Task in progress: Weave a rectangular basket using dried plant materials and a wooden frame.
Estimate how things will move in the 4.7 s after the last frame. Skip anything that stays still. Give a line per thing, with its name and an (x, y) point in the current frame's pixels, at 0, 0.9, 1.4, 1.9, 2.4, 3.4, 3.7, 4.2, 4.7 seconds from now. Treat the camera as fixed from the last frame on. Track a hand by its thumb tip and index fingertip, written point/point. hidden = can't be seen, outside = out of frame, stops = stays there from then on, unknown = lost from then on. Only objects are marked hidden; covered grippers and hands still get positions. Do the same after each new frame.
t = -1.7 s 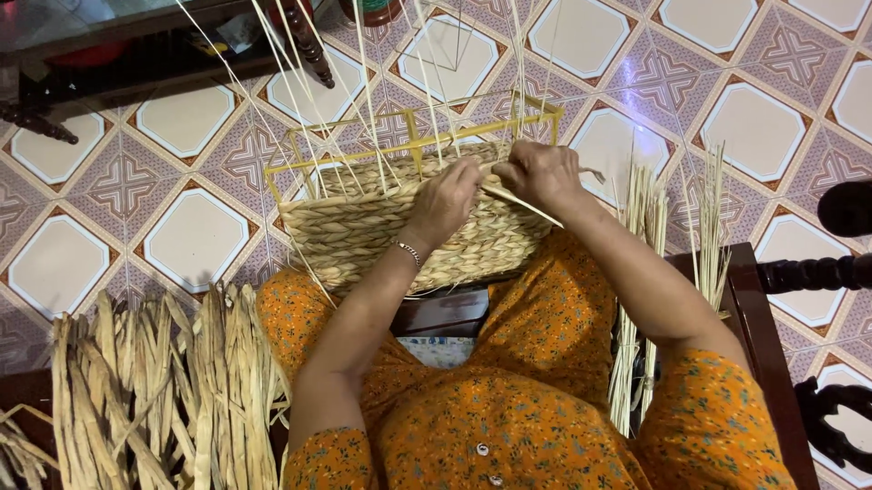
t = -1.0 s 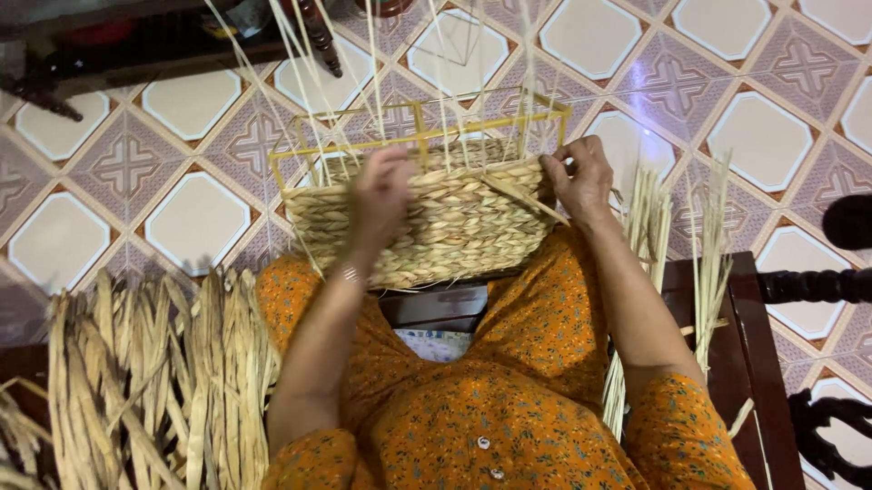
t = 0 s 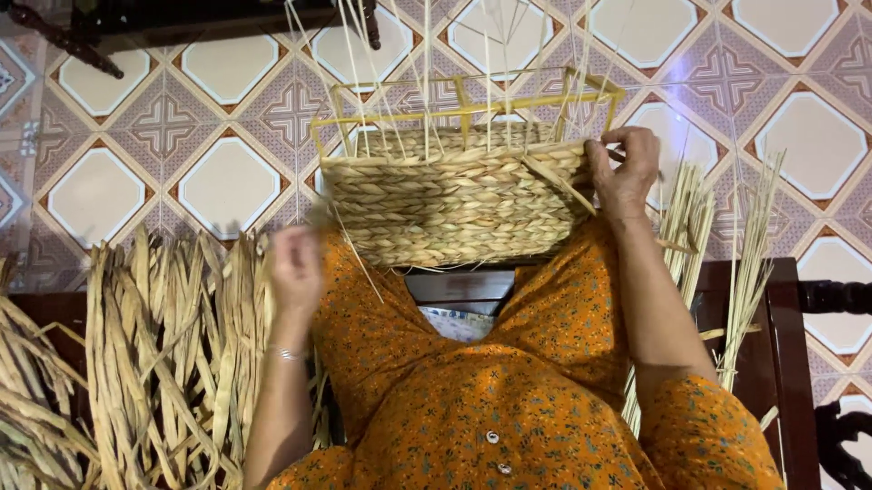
woven rectangular basket on yellow frame: (456, 197) (446, 191) (449, 189) (441, 189) (440, 187) (444, 188) (443, 187) (438, 186) (434, 185)
long flat dried plant strand: (313, 225) (534, 188) (669, 165) (662, 162) (660, 162) (655, 163) (664, 164) (665, 150) (638, 171)
left hand: (309, 234)/(311, 232) (508, 149)/(507, 128) (506, 153)/(506, 156) (513, 143)/(509, 148) (508, 132)/(504, 97) (509, 147)/(507, 156) (512, 152)/(506, 160) (503, 133)/(497, 89) (510, 141)/(524, 135)

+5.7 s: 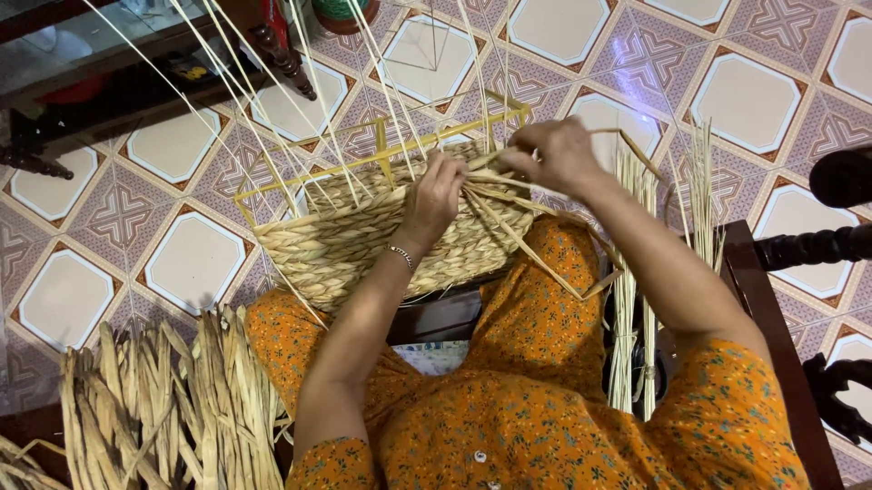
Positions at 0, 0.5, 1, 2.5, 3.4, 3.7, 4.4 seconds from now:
long flat dried plant strand: (545, 265) (544, 264) (526, 207) (622, 119) (600, 153) (588, 184) (567, 147)
left hand: (461, 169)/(463, 171) (446, 155)/(448, 146) (462, 149)/(444, 127) (477, 180)/(487, 165) (475, 177)/(477, 173) (473, 159)/(470, 160) (481, 166)/(492, 164)
right hand: (502, 158)/(520, 153) (525, 163)/(529, 164) (510, 218)/(517, 203) (515, 151)/(522, 144) (495, 164)/(508, 159) (508, 180)/(527, 182) (522, 197)/(518, 184)

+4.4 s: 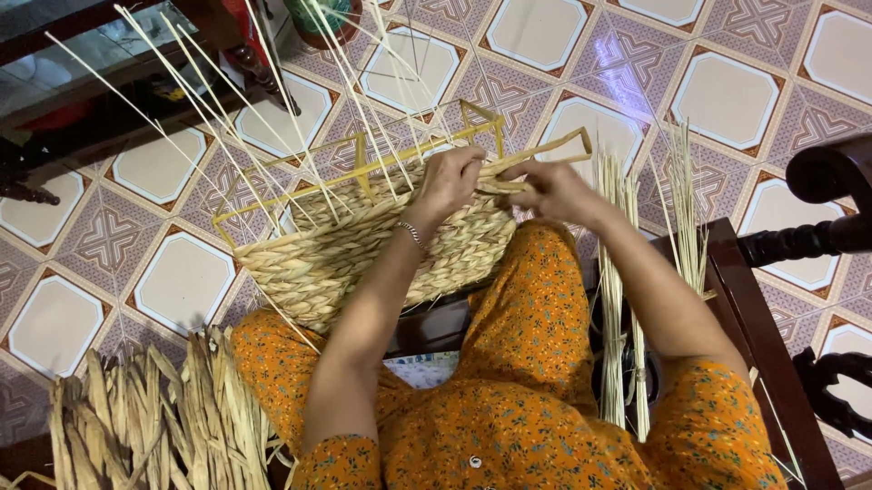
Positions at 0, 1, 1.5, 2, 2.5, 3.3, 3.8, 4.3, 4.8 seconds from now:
long flat dried plant strand: (552, 146) (545, 188) (529, 191) (522, 185) (496, 82) (469, 127) (507, 147) (515, 165) (540, 127)
left hand: (468, 168)/(480, 166) (470, 171)/(475, 166) (466, 160)/(468, 168) (462, 153)/(466, 149) (476, 156)/(473, 144) (480, 166)/(474, 183) (479, 156)/(477, 159) (478, 144)/(473, 149) (484, 165)/(482, 168)
right hand: (510, 197)/(506, 184) (522, 162)/(532, 161) (500, 176)/(515, 179) (525, 199)/(537, 188) (514, 125)/(516, 103) (483, 146)/(474, 144) (504, 142)/(503, 126) (518, 135)/(516, 134) (581, 89)/(577, 88)

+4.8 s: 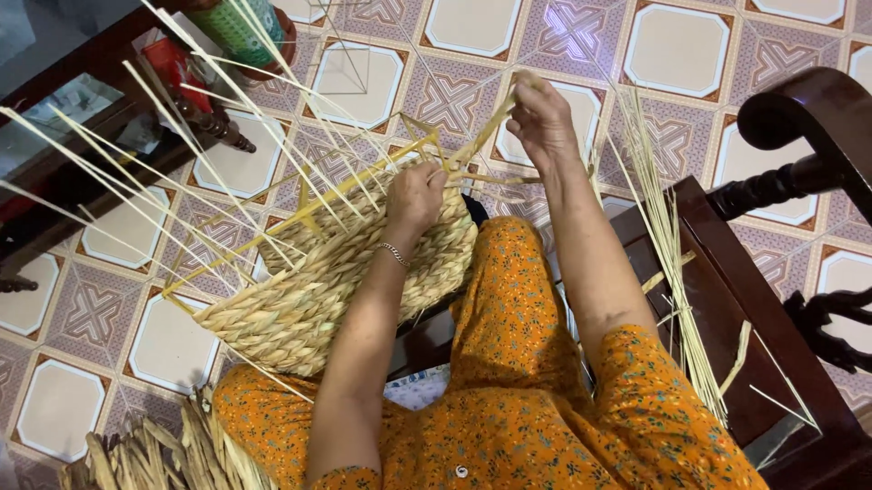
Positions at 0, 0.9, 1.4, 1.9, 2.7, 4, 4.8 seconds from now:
woven rectangular basket on yellow frame: (338, 272) (364, 257) (364, 251) (360, 249) (360, 249) (360, 269) (368, 271)
long flat dried plant strand: (490, 127) (505, 114) (502, 108) (498, 115) (498, 113) (498, 122) (489, 121)
thin pale reed stick: hidden hidden (602, 313) (636, 263) (676, 244) (606, 241) (497, 255)
left hand: (444, 174)/(443, 176) (438, 158)/(439, 151) (441, 147)/(444, 144) (441, 154)/(442, 147) (440, 154)/(440, 146) (470, 169)/(468, 169) (464, 140)/(469, 138)
right hand: (523, 82)/(520, 82) (627, 160)/(617, 157) (587, 295)/(590, 296) (630, 262)/(625, 266) (749, 174)/(737, 171) (636, 195)/(631, 181) (467, 184)/(464, 178)

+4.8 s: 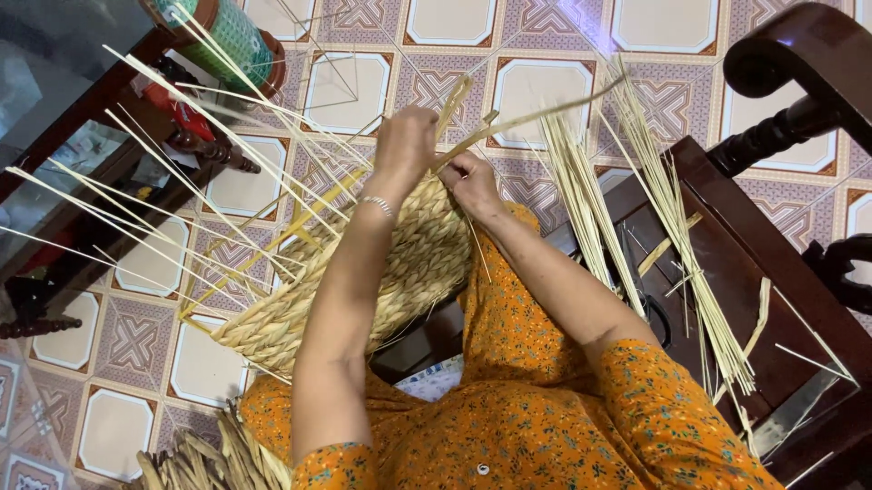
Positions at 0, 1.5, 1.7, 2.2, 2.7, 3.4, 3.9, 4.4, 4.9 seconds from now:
woven rectangular basket on yellow frame: (347, 272) (337, 274) (340, 274) (335, 275) (335, 274) (335, 271) (333, 272) (358, 256) (376, 253)
long flat dried plant strand: (451, 106) (435, 220) (432, 212) (438, 202) (501, 120) (494, 115) (485, 122) (506, 123) (528, 137)
left hand: (428, 129)/(433, 126) (438, 192)/(437, 177) (425, 184)/(419, 161) (411, 154)/(397, 152) (417, 176)/(402, 161) (426, 184)/(417, 168) (351, 230)/(335, 230) (247, 305)/(243, 306) (255, 289)/(258, 290)
right hand: (439, 173)/(435, 167) (433, 145)/(438, 136) (431, 141)/(429, 144) (425, 150)/(419, 155) (444, 150)/(439, 150) (449, 135)/(444, 148) (425, 158)/(430, 151) (443, 140)/(446, 136) (460, 146)/(466, 141)

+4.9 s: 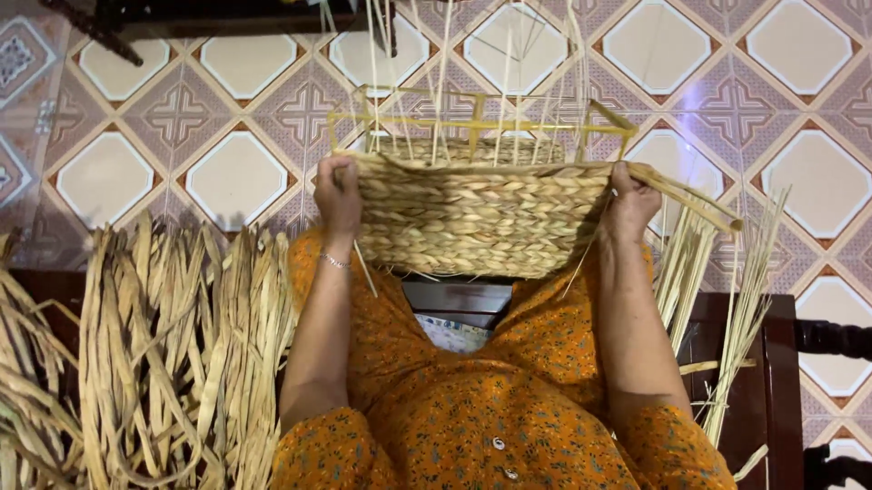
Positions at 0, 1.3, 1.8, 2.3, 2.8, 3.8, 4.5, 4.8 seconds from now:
woven rectangular basket on yellow frame: (480, 204) (470, 201) (443, 205) (438, 203) (434, 198) (433, 202) stops
long flat dried plant strand: (688, 197) (693, 184) (671, 188) (670, 194) (636, 220) (564, 151) (528, 254) (521, 251)
thin pale reed stick: (583, 259) (572, 265) (570, 274) (574, 272) (578, 282) stops
left hand: (352, 163)/(351, 165) (310, 213)/(310, 201) (496, 184)/(507, 172) (539, 172)/(553, 162) (544, 167)/(564, 153) (539, 159)/(532, 160) (525, 179)/(527, 158) (518, 178)/(511, 185)
right hand: (618, 163)/(627, 163) (617, 170)/(628, 162) (605, 172)/(605, 169) (594, 171)/(597, 166) (593, 180)/(594, 177) (577, 175)/(579, 171) (558, 184)/(561, 164) (570, 167)/(577, 179)

